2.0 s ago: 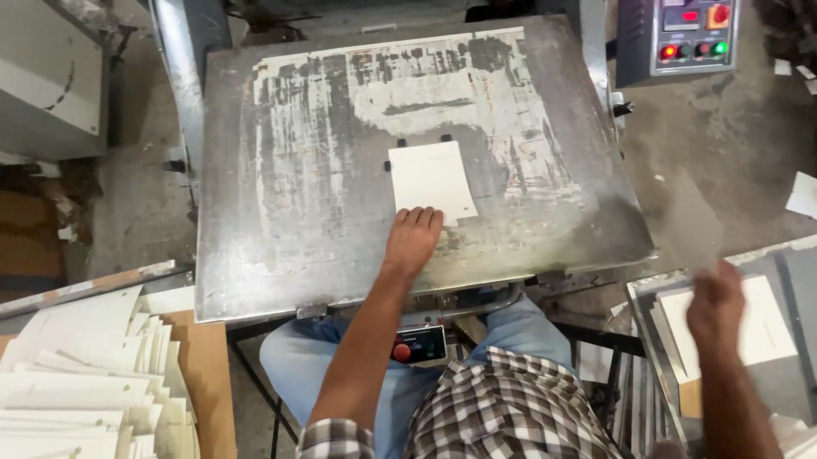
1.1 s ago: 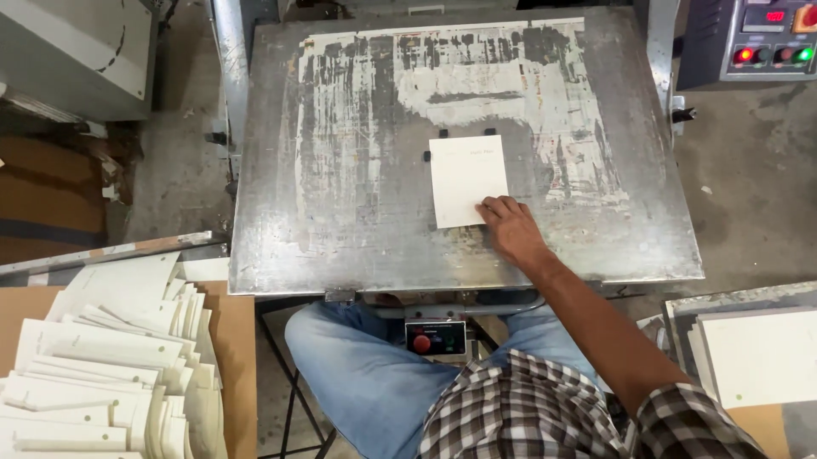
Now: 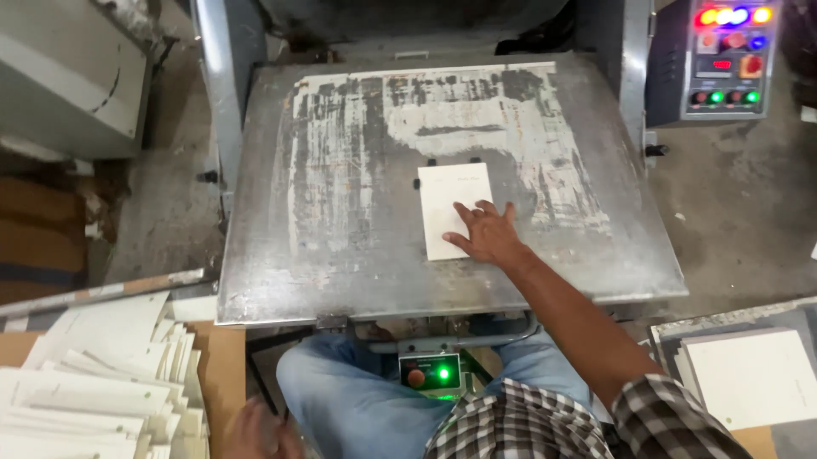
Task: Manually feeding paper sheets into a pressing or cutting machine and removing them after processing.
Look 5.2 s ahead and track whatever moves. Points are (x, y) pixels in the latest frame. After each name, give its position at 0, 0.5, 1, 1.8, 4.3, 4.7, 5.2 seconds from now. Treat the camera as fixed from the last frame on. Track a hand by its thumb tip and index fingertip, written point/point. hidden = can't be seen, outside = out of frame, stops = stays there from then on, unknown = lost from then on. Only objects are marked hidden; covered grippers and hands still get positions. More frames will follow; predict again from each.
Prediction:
cream paper sheet: (753, 379) (753, 379) (744, 348) (738, 351) (456, 210) (458, 174) hidden
left hand: (282, 421)/(264, 404) (405, 343)/(412, 326) (406, 349)/(410, 334) (416, 334)/(423, 320) outside (391, 356)/(389, 332) (409, 351)/(413, 336)
right hand: (446, 235)/(460, 203) (512, 227)/(517, 217) (670, 374)/(707, 358) (689, 376)/(700, 359) (459, 266)/(467, 228) (459, 201)/(471, 173) (530, 274)/(531, 267)

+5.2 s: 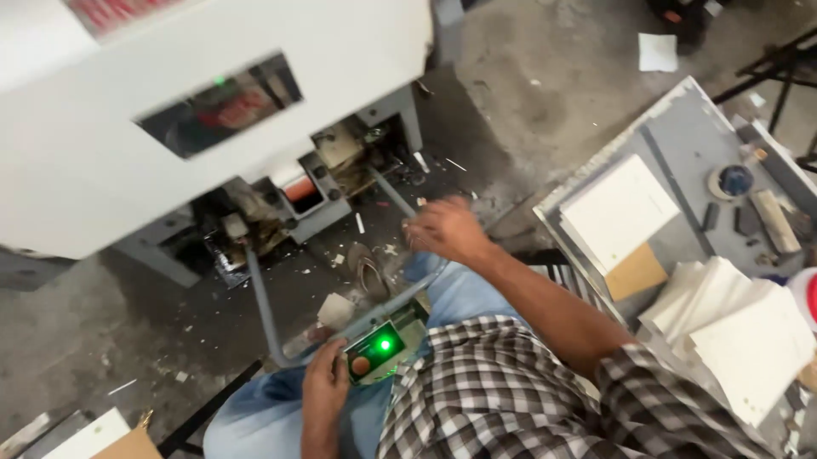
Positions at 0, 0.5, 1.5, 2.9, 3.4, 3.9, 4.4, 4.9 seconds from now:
cream paper sheet: (620, 213) (624, 214) (638, 203) (305, 204) (308, 204) (301, 196) hidden hidden
cream paper sheet: hidden hidden hidden (618, 231) (618, 231) (618, 231) (618, 231) (621, 212)
left hand: (342, 356)/(341, 339) (344, 353)/(343, 340) (352, 267)/(343, 254) unknown
right hand: (417, 232)/(417, 224) (586, 256)/(605, 230) (620, 234)/(614, 224) (365, 231)/(338, 219) (362, 227)/(342, 219) (319, 228)/(320, 188) (361, 233)/(357, 217) (579, 259)/(610, 224)

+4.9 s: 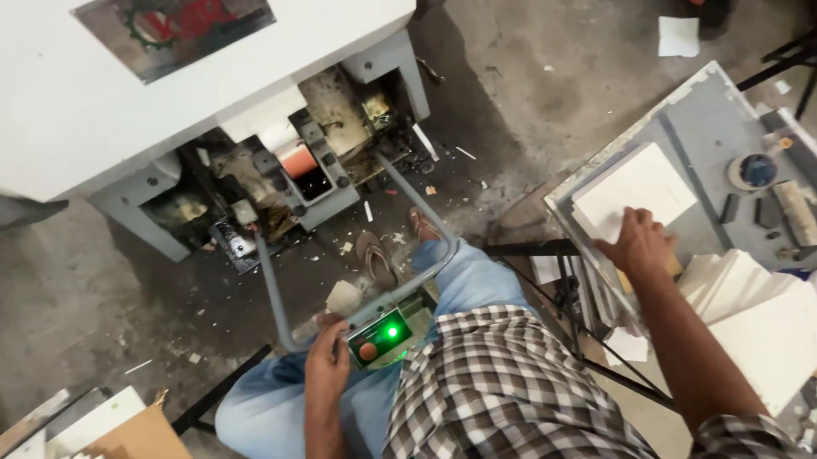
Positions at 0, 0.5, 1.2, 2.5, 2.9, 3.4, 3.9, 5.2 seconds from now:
cream paper sheet: (636, 198) (645, 190) (655, 184) (304, 186) (312, 185) (304, 184) hidden hidden
cream paper sheet: hidden hidden hidden (636, 210) (636, 210) (636, 210) (636, 210) (639, 179)
left hand: (343, 338)/(342, 324) (344, 333)/(343, 320) (345, 249)/(334, 232) unknown
right hand: (591, 246)/(625, 209) (621, 241)/(628, 218) (651, 222)/(646, 215) (375, 210)/(351, 196) (379, 204)/(358, 192) (365, 227)/(348, 189) unknown

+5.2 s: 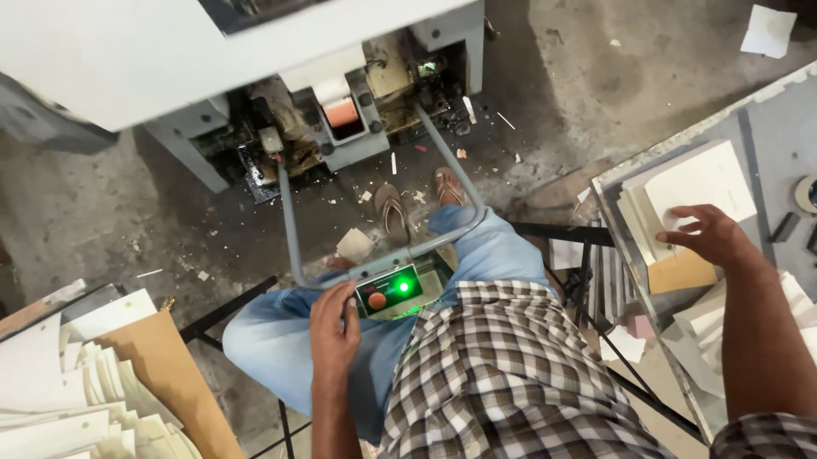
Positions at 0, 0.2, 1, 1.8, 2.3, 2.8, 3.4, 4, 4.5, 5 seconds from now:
cream paper sheet: (700, 191) (696, 188) (668, 129) (353, 123) (355, 121) (362, 135) hidden hidden hidden (320, 20)
cream paper sheet: hidden hidden (694, 222) (694, 222) (694, 222) (694, 222) (694, 222) (682, 195) (709, 191) hidden
left hand: (351, 302)/(351, 284) (349, 297)/(350, 278) (370, 180)/(373, 161) unknown
right hand: (658, 238)/(672, 213) (658, 233)/(671, 210) (668, 162)/(656, 161) (407, 165)/(383, 150) (400, 168)/(385, 147) (367, 165)/(374, 124) (464, 180)/(464, 169) (630, 239)/(650, 219) (671, 232)/(671, 215) unknown

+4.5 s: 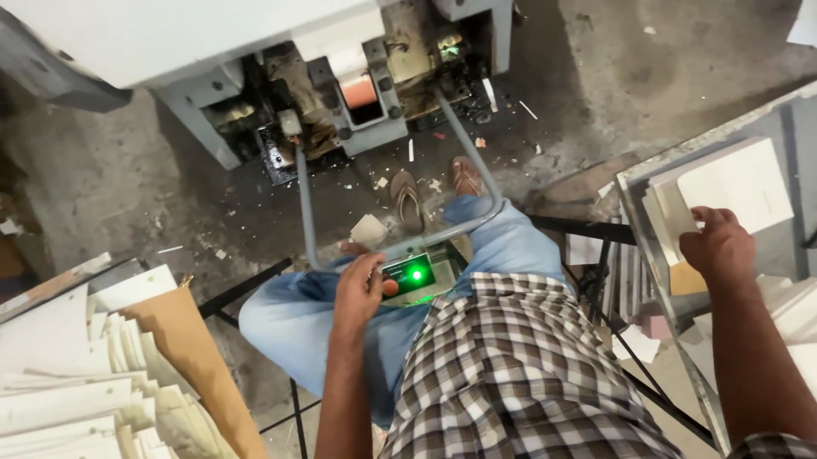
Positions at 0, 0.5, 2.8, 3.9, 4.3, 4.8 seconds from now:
cream paper sheet: (734, 191) hidden (366, 135) hidden hidden hidden
cream paper sheet: hidden hidden (713, 238) (717, 199) (724, 203) (727, 200)
left hand: (378, 269)/(381, 257) (386, 201)/(388, 186) outside (372, 283)/(373, 268) (371, 278)/(370, 264) (377, 272)/(378, 258)

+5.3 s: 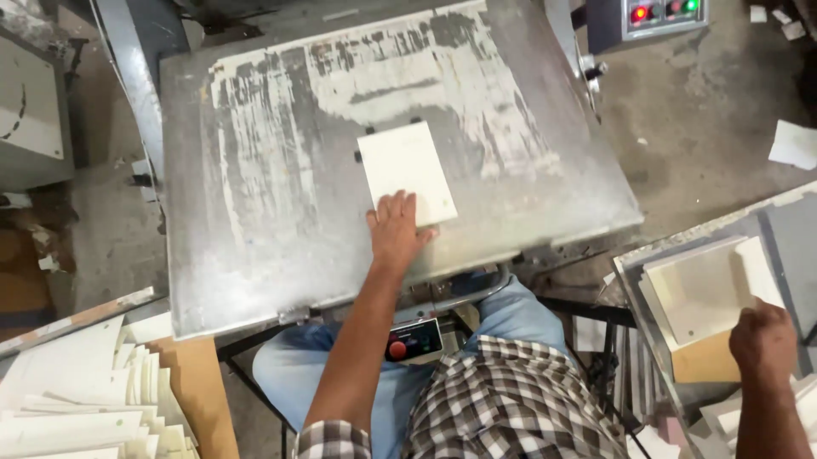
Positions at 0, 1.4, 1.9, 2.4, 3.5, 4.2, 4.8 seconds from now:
cream paper sheet: (728, 283) (408, 177) (408, 181) (410, 169) hidden hidden (417, 178)
cream paper sheet: hidden (714, 303) (714, 303) (714, 303) (724, 271) (726, 272) (734, 280)
right hand: (749, 304)/(741, 307) (451, 220)/(435, 202) (443, 234)/(435, 201) (424, 205)/(433, 167) (679, 313)/(696, 294) (686, 313)/(702, 294) (719, 317)/(714, 306)

